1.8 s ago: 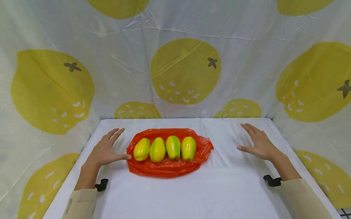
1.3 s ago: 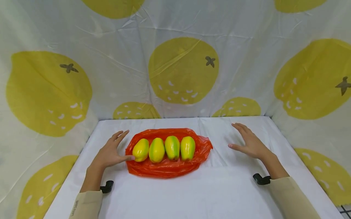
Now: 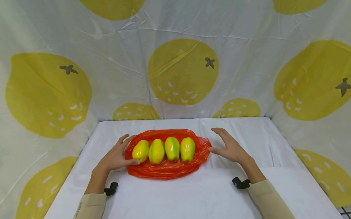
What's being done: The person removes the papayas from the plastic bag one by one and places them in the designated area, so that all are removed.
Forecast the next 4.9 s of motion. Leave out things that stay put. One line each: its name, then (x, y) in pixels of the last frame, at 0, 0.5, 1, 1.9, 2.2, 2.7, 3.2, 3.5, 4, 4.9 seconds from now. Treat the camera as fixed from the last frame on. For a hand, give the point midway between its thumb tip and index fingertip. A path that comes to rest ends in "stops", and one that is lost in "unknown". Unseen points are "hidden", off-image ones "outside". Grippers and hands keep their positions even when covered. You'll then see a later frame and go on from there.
yellow papaya: (188, 149) (188, 149) (188, 149) (188, 149) (187, 149) (187, 148) (191, 147) (195, 145) (205, 143) (219, 142)
right hand: (207, 139) (199, 141) (193, 143) (183, 147) (182, 148) (183, 148) (186, 146) (191, 144) (201, 141) (216, 140)

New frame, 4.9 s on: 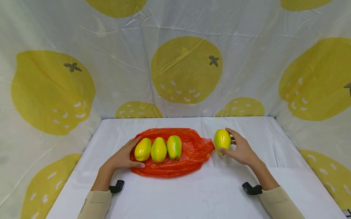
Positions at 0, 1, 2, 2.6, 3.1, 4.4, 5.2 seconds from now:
yellow papaya: (222, 142) (214, 145) stops
right hand: (219, 139) (211, 143) (212, 141) (213, 139) (211, 139) (197, 138) (184, 140)

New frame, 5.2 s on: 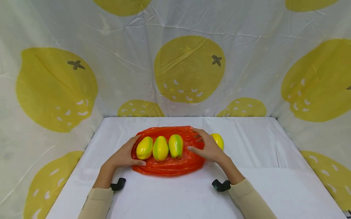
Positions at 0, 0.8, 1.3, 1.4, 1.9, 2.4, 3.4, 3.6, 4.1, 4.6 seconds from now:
yellow-green papaya: (176, 147) (176, 147) (176, 147) (176, 147) (176, 146) (176, 145) (181, 145) (183, 144) (186, 144) (193, 141)
right hand: (186, 139) (176, 141) (172, 143) (171, 144) (171, 145) (171, 145) (176, 144) (177, 144) (182, 143) (189, 142)

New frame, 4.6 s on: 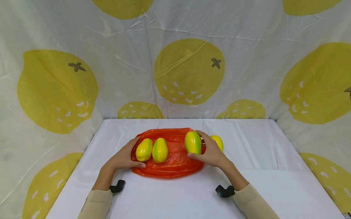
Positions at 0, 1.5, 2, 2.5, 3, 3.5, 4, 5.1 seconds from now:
yellow-green papaya: (193, 143) (216, 138) (224, 137) (231, 139) (233, 141) (233, 144) (233, 146) (231, 147)
right hand: (188, 143) (212, 137) (220, 136) (227, 137) (230, 139) (230, 142) (229, 144) (228, 145)

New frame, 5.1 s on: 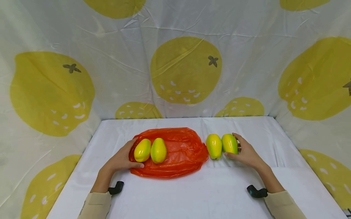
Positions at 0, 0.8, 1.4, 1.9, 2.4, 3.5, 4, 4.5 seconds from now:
right hand: (226, 144) (228, 141) (227, 137) (221, 135) (213, 134) (192, 137) (185, 138) (176, 140)

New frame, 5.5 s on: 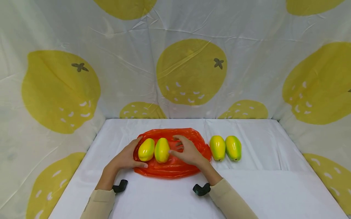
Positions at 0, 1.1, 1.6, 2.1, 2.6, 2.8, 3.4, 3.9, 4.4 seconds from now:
yellow papaya with green streak: (162, 150) (162, 150) (162, 150) (163, 151) (166, 150) (167, 149) (173, 149) (177, 148) (182, 147)
right hand: (167, 145) (158, 148) (157, 148) (158, 149) (161, 149) (162, 148) (168, 148) (172, 147) (177, 146)

